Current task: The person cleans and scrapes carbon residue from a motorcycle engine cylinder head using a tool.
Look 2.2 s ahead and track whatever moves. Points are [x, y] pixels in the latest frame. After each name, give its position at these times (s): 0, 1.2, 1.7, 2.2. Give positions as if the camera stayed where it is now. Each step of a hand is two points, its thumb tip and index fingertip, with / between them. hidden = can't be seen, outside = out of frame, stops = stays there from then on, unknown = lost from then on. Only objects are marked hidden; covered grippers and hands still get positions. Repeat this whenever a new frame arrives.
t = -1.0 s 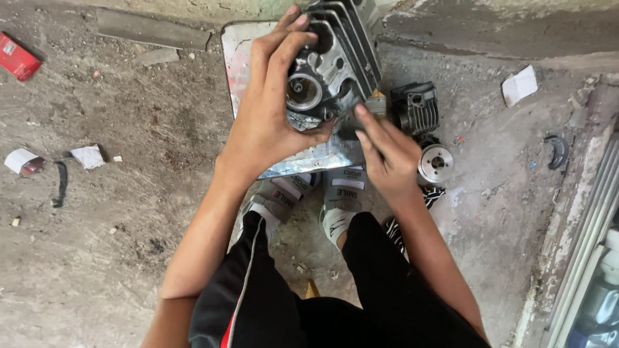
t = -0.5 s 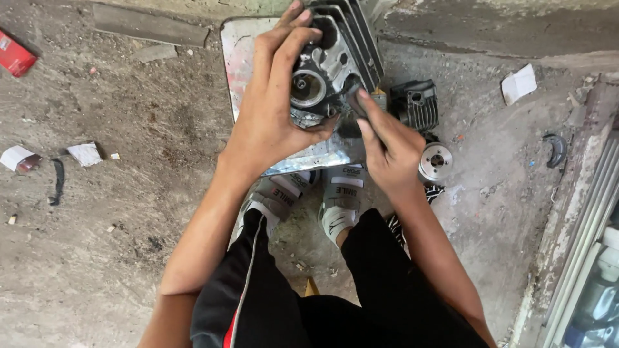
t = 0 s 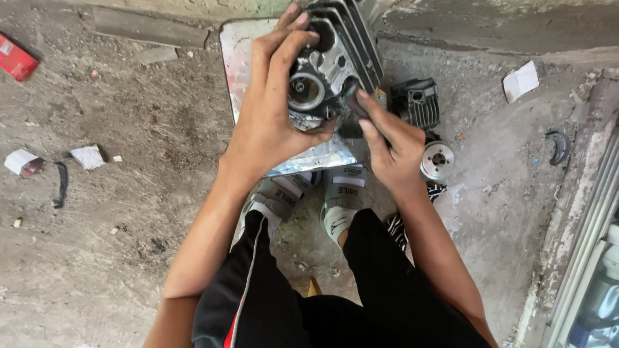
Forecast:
small dark scraping tool: [356, 103] [350, 122] [359, 100] [351, 122]
right hand: [362, 121]/[368, 95] [356, 134]/[362, 106] [363, 117]/[366, 93] [360, 131]/[361, 108]

